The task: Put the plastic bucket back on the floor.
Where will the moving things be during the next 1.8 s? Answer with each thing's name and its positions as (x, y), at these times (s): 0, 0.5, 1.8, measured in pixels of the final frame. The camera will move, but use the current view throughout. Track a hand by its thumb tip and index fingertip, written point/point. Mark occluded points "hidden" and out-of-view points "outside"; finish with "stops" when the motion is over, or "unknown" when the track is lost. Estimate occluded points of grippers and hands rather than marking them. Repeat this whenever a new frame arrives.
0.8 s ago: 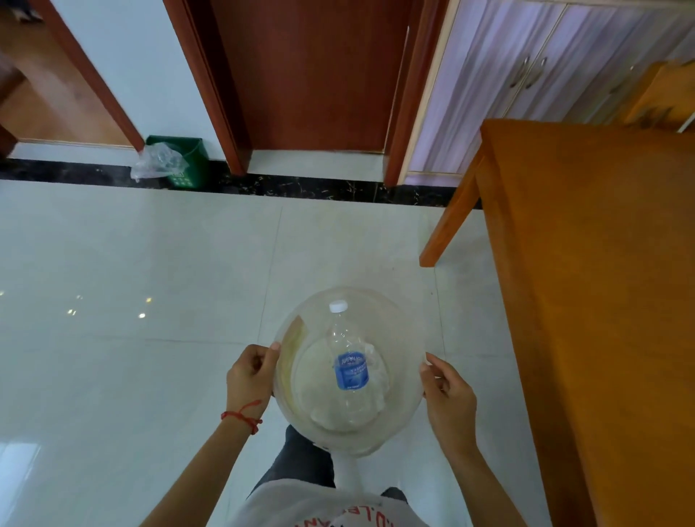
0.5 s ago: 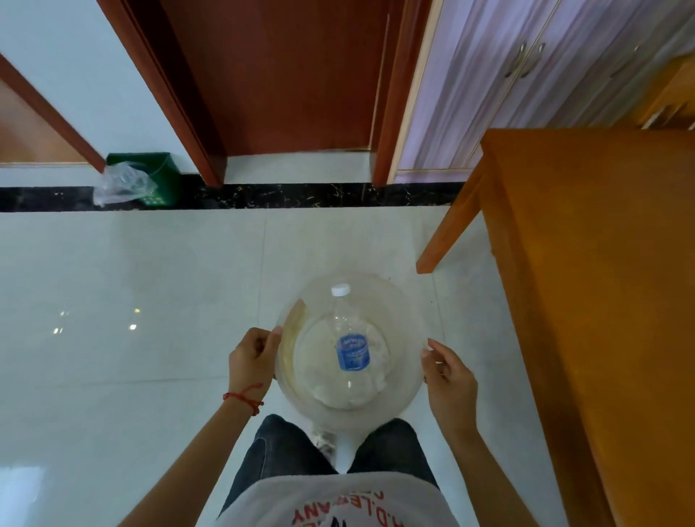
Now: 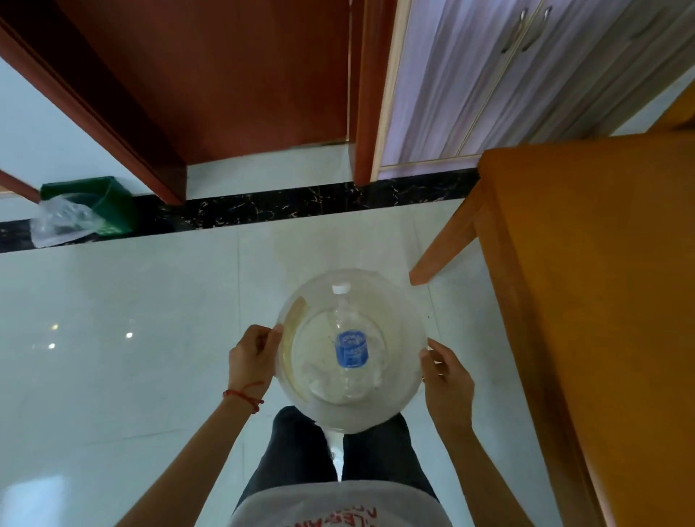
translucent plastic bucket: (351, 350) (362, 296) (387, 297)
left hand: (276, 324)/(277, 338) (319, 270)/(314, 280) (362, 285)/(356, 288)
right hand: (424, 352)/(424, 341) (410, 310)/(412, 305) (414, 309)/(417, 307)

